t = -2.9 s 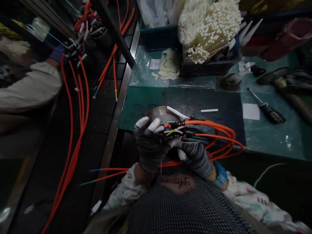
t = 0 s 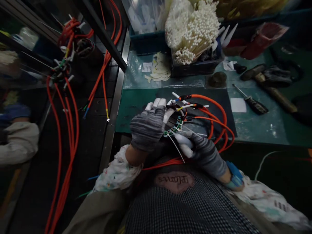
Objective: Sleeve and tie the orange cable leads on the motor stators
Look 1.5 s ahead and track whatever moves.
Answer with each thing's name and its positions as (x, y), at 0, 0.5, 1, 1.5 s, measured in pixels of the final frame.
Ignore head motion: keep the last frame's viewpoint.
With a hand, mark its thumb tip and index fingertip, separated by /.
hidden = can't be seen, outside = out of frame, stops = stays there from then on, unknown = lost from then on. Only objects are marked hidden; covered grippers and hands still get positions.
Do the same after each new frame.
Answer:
motor stator with orange cable leads: (171, 118) (157, 125) (159, 125) (174, 119)
small grey snips: (185, 135) (173, 145) (175, 144) (191, 131)
left hand: (165, 112)/(164, 101) (151, 135)/(149, 122) (156, 137)/(152, 122) (175, 115)/(170, 103)
right hand: (182, 147)/(178, 135) (168, 146)/(164, 141) (175, 144)/(172, 143) (188, 136)/(184, 129)

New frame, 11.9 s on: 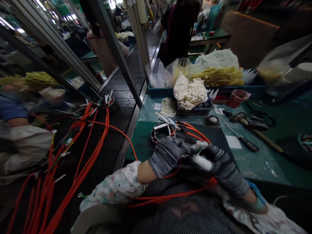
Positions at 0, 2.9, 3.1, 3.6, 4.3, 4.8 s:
motor stator with orange cable leads: (163, 135) (163, 134) (163, 134) (164, 135) (164, 139) (167, 140)
left hand: (187, 152)/(187, 152) (164, 107)/(163, 106) (158, 111)/(159, 108) (159, 140)/(161, 140) (171, 154)/(175, 147) (166, 155)/(166, 154)
right hand: (192, 157)/(192, 150) (199, 129)/(196, 126) (194, 129)/(192, 127) (192, 129)/(192, 128) (177, 144)/(170, 135) (169, 149)/(164, 145)

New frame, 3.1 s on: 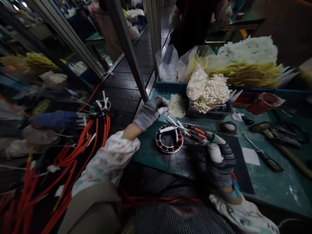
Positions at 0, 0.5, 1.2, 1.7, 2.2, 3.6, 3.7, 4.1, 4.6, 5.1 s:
motor stator with orange cable leads: (169, 139) (171, 139) (170, 145) (173, 146) (175, 147) (179, 158) (178, 159) (177, 157) (179, 157) (180, 158)
left hand: (166, 110)/(167, 107) (163, 144)/(166, 144) (176, 161)/(182, 155) (171, 163)/(171, 162) (178, 146)/(178, 137) (180, 174)/(174, 145) (181, 177)/(173, 146) (176, 175)/(174, 145) (179, 176)/(181, 145) (181, 178)/(180, 147)
right hand: (210, 140)/(206, 135) (206, 140)/(204, 136) (186, 154)/(179, 144) (175, 157)/(170, 151) (171, 157)/(170, 151) (188, 180)/(177, 173) (185, 178)/(173, 173) (182, 173)/(173, 168) stops

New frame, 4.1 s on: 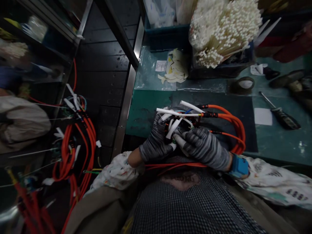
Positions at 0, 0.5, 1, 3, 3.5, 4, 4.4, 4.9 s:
motor stator with orange cable leads: (176, 127) (179, 127) (180, 127) (191, 122) (201, 120) (204, 120) stops
left hand: (177, 144)/(172, 115) (179, 145)/(180, 113) (182, 146)/(179, 115) (199, 138)/(185, 111) (204, 132)/(203, 106) (205, 133)/(208, 108) (205, 134)/(212, 109) (202, 132)/(206, 108)
right hand: (183, 141)/(173, 137) (185, 140)/(173, 137) (185, 140)/(175, 136) (202, 133)/(195, 117) (204, 121)/(209, 95) (209, 130)/(203, 115) (209, 130)/(200, 121) unknown

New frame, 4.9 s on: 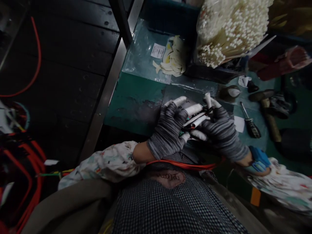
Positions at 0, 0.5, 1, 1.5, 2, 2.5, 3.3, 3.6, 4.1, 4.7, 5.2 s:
motor stator with orange cable leads: (194, 120) (166, 102) (167, 102) (165, 104) (165, 100) (162, 101) stops
white insulating sleeve: hidden hidden hidden hidden hidden (248, 54) (196, 134) (175, 124) (175, 126) (172, 114) (173, 99)
left hand: (189, 132)/(199, 109) (164, 115)/(166, 81) (172, 123)/(165, 113) (163, 120)/(166, 113) (161, 120)/(165, 117) (168, 117)/(163, 115) (167, 120)/(164, 116) (167, 120)/(166, 116) (169, 119)/(166, 118) stops

